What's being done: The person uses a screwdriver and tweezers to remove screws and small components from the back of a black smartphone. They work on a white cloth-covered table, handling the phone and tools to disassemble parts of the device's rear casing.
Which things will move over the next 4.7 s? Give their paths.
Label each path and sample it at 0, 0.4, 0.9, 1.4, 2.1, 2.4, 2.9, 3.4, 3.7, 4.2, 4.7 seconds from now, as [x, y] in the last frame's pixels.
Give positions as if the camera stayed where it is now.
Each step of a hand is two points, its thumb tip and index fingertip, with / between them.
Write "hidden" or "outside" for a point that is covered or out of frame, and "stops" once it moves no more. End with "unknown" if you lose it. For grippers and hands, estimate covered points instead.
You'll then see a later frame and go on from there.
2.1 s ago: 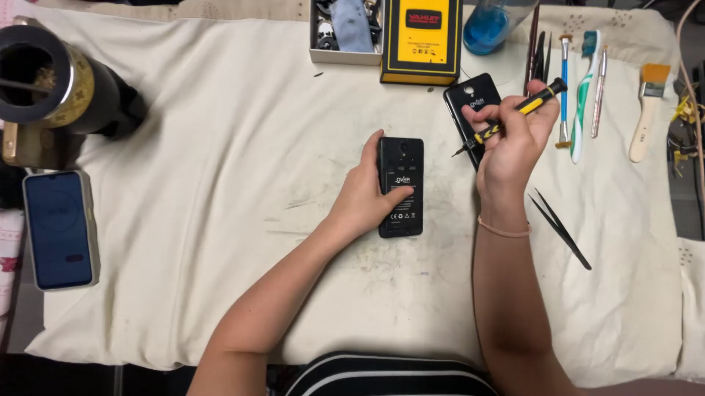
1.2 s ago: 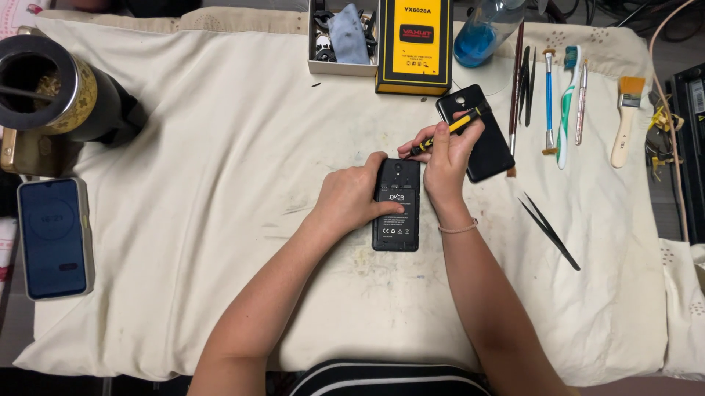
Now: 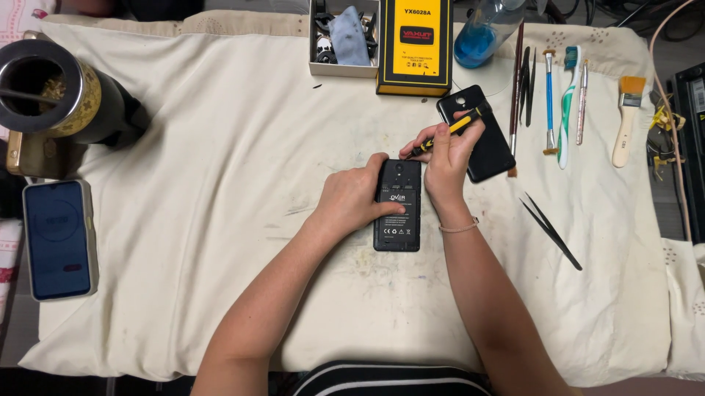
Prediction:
black and yellow screwdriver: [445, 132] [427, 130] [416, 139] [417, 142] [416, 139] [420, 141] stops
left hand: [402, 213]/[382, 160] [401, 213]/[382, 160] [403, 166]/[417, 120] [420, 148]/[411, 147] [421, 148]/[420, 136] [414, 147]/[420, 142] [419, 146]/[420, 139] [418, 154]/[414, 147] [417, 150]/[427, 135] [418, 155]/[427, 144] [412, 155]/[425, 141]
right hand: [448, 124]/[457, 112] [417, 131]/[424, 116] [416, 140]/[428, 114] [418, 136]/[423, 124] [416, 138]/[423, 122] [412, 142]/[422, 123] [412, 143]/[423, 127] [415, 143]/[428, 134] [416, 143]/[435, 120] [415, 142]/[417, 108] [435, 135]/[424, 121]

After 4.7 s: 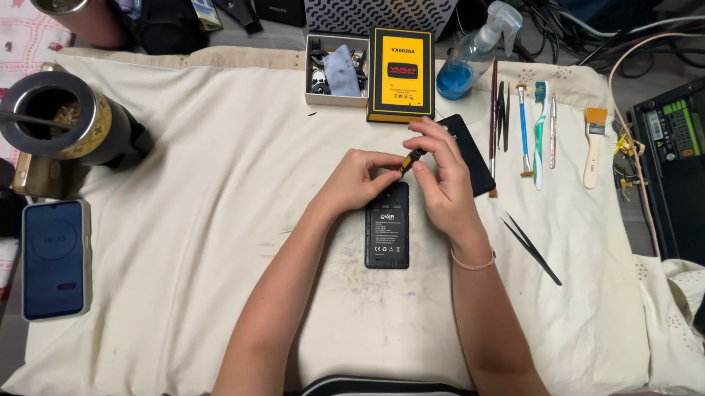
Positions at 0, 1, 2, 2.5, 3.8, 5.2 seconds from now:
black and yellow screwdriver: [408, 163] [409, 161] [397, 142] [350, 162] [334, 200] [334, 200]
black tweezers: [533, 250] [533, 250] [533, 250] [533, 250] [488, 268] [457, 261]
left hand: [398, 177]/[410, 164] [400, 177]/[400, 169] [397, 167]/[399, 154] [350, 179]/[339, 175] [295, 337]/[287, 353] unknown
right hand: [418, 158]/[407, 146] [394, 167]/[402, 148] [416, 158]/[407, 130] [486, 183]/[485, 160] [477, 268]/[487, 254] [509, 394]/[511, 354]

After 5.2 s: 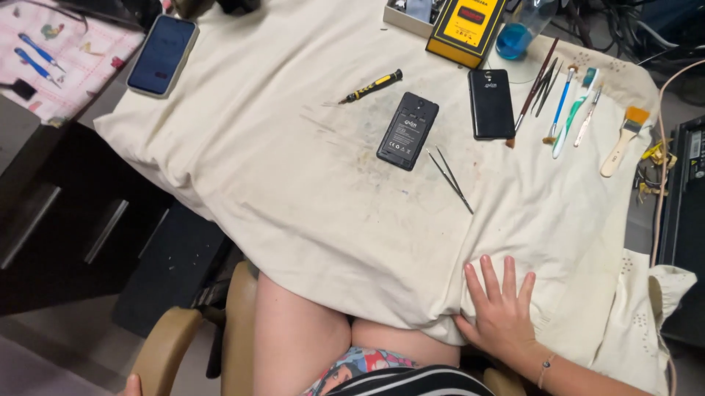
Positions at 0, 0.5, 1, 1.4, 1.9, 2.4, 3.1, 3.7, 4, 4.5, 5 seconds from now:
black tweezers: [452, 180] [452, 180] [452, 180] [452, 180] [452, 180] [447, 173] [474, 71] [479, 84] [499, 95] [465, 92] [480, 79]
right hand: [454, 315]/[469, 268] [469, 321]/[468, 279] [457, 272]/[490, 256] [450, 280]/[483, 254] [443, 291]/[470, 238] [441, 188]/[461, 179] [469, 92]/[484, 78] [475, 84]/[488, 83] [492, 86]/[484, 76] [447, 80]/[454, 71] [464, 78]/[479, 74]

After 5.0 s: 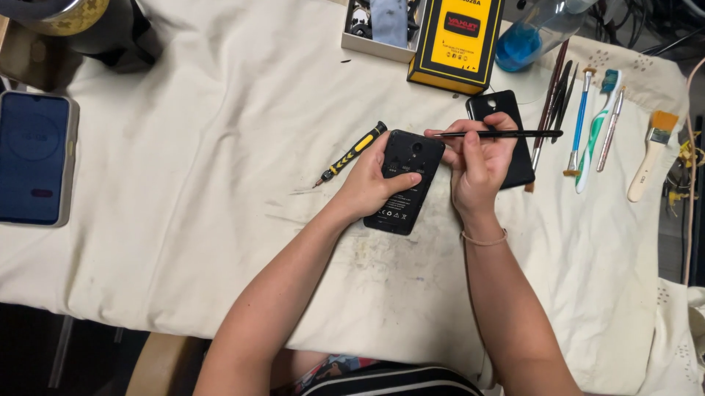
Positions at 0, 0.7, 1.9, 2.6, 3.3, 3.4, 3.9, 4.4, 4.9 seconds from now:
black smartphone with exposed battery: [403, 181] [404, 183] [404, 184] [403, 184] [392, 192] [380, 193] [391, 191] stops
black tweezers: [498, 134] [498, 134] [499, 142] [497, 136] [496, 133] [495, 131] [471, 129] [479, 123] [484, 123]
left hand: [417, 177]/[415, 146] [420, 174]/[414, 150] [418, 176]/[414, 150] [417, 176]/[414, 149] [415, 184]/[413, 162] [410, 183]/[407, 167] stops
right hand: [475, 131]/[492, 120] [470, 134]/[486, 110] [471, 138]/[489, 117] [469, 135]/[482, 116] [472, 133]/[481, 120] [467, 133]/[475, 124] [455, 133]/[457, 122] [459, 130]/[458, 128] [455, 130]/[460, 127]

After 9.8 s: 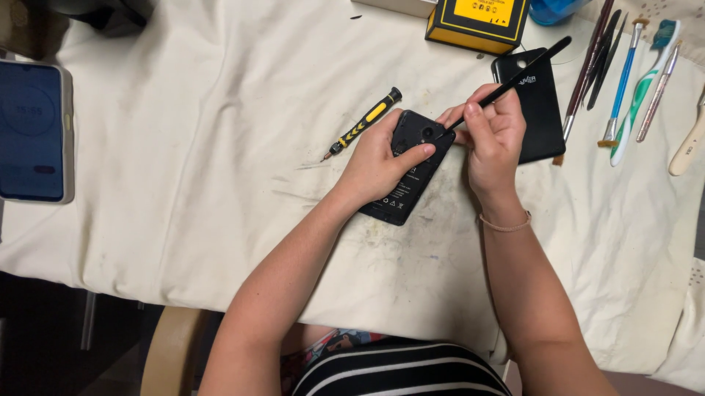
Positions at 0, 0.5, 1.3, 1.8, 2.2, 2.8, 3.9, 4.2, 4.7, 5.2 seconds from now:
black smartphone with exposed battery: [408, 167] [396, 190] [387, 189] [383, 182] [362, 124] stops
black and yellow screwdriver: [362, 124] [362, 124] [437, 135] [488, 125] [473, 118] [475, 112] [460, 89] [451, 94] [446, 109] [444, 117]
black tweezers: [506, 87] [472, 80] [441, 93] stops
left hand: [431, 146]/[418, 137] [435, 173]/[413, 159] [427, 155]/[419, 120] [405, 212]/[399, 155] [394, 158]/[394, 105] [405, 158]/[399, 101] [425, 115]/[437, 60] [447, 104]/[470, 68] [449, 117]/[465, 88] [452, 127]/[469, 101]
right hand: [473, 99]/[475, 98] [467, 107]/[477, 83] [435, 124]/[418, 124] [469, 105]/[473, 101] [434, 113]/[433, 103] [441, 116]/[429, 121] [427, 115]/[441, 110] [427, 123]/[421, 117] [435, 121]/[425, 115] [429, 126]/[432, 101]

